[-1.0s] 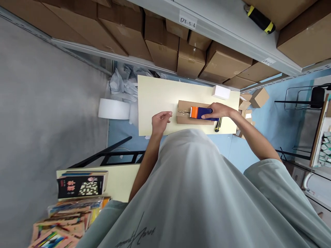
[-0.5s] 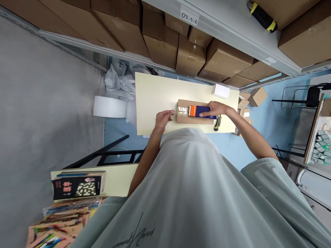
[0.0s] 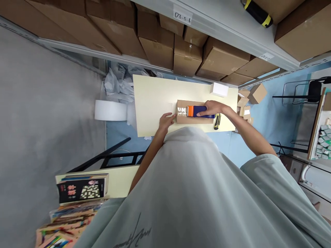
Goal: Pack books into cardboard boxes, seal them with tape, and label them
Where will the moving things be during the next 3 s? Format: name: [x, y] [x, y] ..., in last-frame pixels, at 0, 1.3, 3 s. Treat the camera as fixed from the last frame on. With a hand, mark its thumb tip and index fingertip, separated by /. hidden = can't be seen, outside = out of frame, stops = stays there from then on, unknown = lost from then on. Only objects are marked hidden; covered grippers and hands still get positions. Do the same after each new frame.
orange and blue tape dispenser: [201, 112] [228, 113] [225, 107]
left hand: [175, 112]/[172, 113] [195, 116]/[183, 103] [199, 120]/[183, 102]
right hand: [196, 118]/[206, 115] [228, 119]/[233, 119] [223, 110]/[226, 108]

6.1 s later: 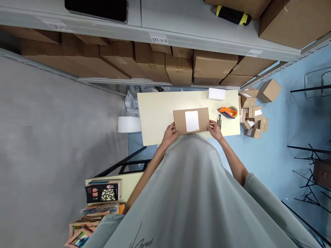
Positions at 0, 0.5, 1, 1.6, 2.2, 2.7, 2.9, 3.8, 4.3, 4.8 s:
white adhesive label: hidden hidden hidden [212, 94] [212, 94] [217, 93] [218, 91] [203, 90] stops
left hand: [179, 130]/[176, 121] [181, 117]/[179, 111] [182, 116]/[178, 109] [208, 100]/[208, 89] [209, 98]/[210, 93] [210, 96]/[211, 95] [212, 93]/[213, 93] [202, 84]/[199, 88] [198, 87]/[196, 93] [197, 88]/[197, 95]
right hand: [206, 125]/[207, 120] [203, 113]/[203, 110] [203, 112]/[205, 107] [214, 99]/[214, 91] [214, 99]/[212, 95] [224, 95]/[223, 91] [222, 94]/[223, 90] [209, 93]/[206, 93] [208, 90]/[208, 93] [209, 89]/[209, 93]

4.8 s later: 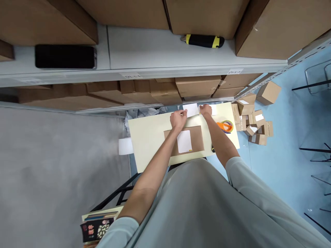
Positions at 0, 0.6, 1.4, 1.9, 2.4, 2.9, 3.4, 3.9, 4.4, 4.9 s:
white adhesive label: [191, 110] [169, 145] [167, 156] [157, 162] [155, 163] [160, 171] [165, 177] [161, 179] [129, 171] [28, 207]
white label backing paper: hidden hidden hidden hidden hidden hidden hidden hidden [156, 159] [120, 130]
left hand: [185, 110]/[186, 117] [158, 151]/[161, 149] [155, 159]/[160, 149] [145, 164]/[153, 153] [142, 165]/[151, 154] [161, 174]/[164, 160] [163, 186]/[169, 173] [156, 183]/[164, 176] [100, 186]/[117, 178] outside/[28, 223]
right hand: [200, 106]/[201, 109] [195, 111]/[197, 115] [183, 171]/[186, 166] [173, 178]/[178, 172] [170, 180]/[177, 174] [166, 180]/[173, 174] [163, 181]/[170, 176] [159, 183]/[168, 177] [162, 164]/[168, 162] [125, 133]/[135, 132]

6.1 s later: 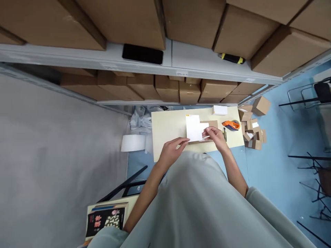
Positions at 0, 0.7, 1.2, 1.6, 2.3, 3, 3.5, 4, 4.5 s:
white adhesive label: [193, 128] [210, 128] [202, 142] [201, 140] [204, 132] stops
left hand: [187, 142]/[190, 142] [209, 139]/[209, 136] [211, 139]/[207, 136] [212, 143]/[207, 140] [200, 137]/[199, 141] stops
right hand: [206, 129]/[204, 132] [217, 134]/[217, 136] [216, 146]/[215, 149] [215, 146]/[215, 148] [210, 136]/[211, 137] stops

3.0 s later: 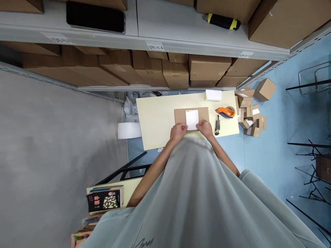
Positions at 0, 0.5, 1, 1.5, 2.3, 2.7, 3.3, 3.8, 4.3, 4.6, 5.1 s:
left hand: [186, 126]/[187, 129] [187, 126]/[187, 130] [187, 125]/[187, 129] [188, 126]/[187, 129] [186, 126]/[186, 128] [189, 125]/[187, 115] [188, 129]/[190, 120] [187, 122]/[188, 112] [189, 130]/[189, 119] [189, 130]/[189, 120] [187, 128]/[187, 117]
right hand: [199, 125]/[198, 126] [198, 125]/[197, 126] [198, 124]/[198, 126] [198, 124]/[200, 126] [193, 121]/[197, 122] [193, 120]/[194, 111] [194, 127]/[194, 118] [192, 119]/[192, 110] [192, 127]/[192, 117] [191, 125]/[192, 116] [189, 121]/[191, 113]

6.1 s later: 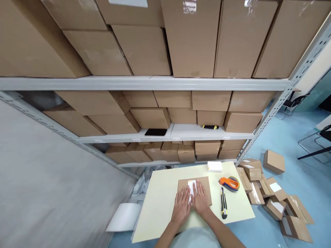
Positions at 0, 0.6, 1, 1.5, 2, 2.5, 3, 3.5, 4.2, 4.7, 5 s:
white adhesive label: [192, 191] [192, 191] [192, 191] [192, 191] [192, 191] [192, 191] [192, 191] [192, 191] [192, 191] [196, 204] [198, 210]
left hand: [188, 200]/[191, 188] [187, 201]/[190, 189] [186, 201]/[189, 189] [186, 200]/[190, 189] [185, 199]/[191, 189] [190, 200]/[192, 189] [192, 197]/[194, 188] [192, 198]/[193, 187] [191, 206]/[179, 194] [182, 197]/[180, 191] [182, 195]/[180, 192]
right hand: [191, 193]/[193, 183] [191, 194]/[192, 183] [191, 193]/[191, 183] [191, 193]/[191, 183] [194, 195]/[193, 185] [197, 197]/[196, 187] [194, 194]/[194, 182] [195, 193]/[194, 182] [209, 204]/[215, 186] [213, 191]/[213, 187] [212, 189]/[212, 188]

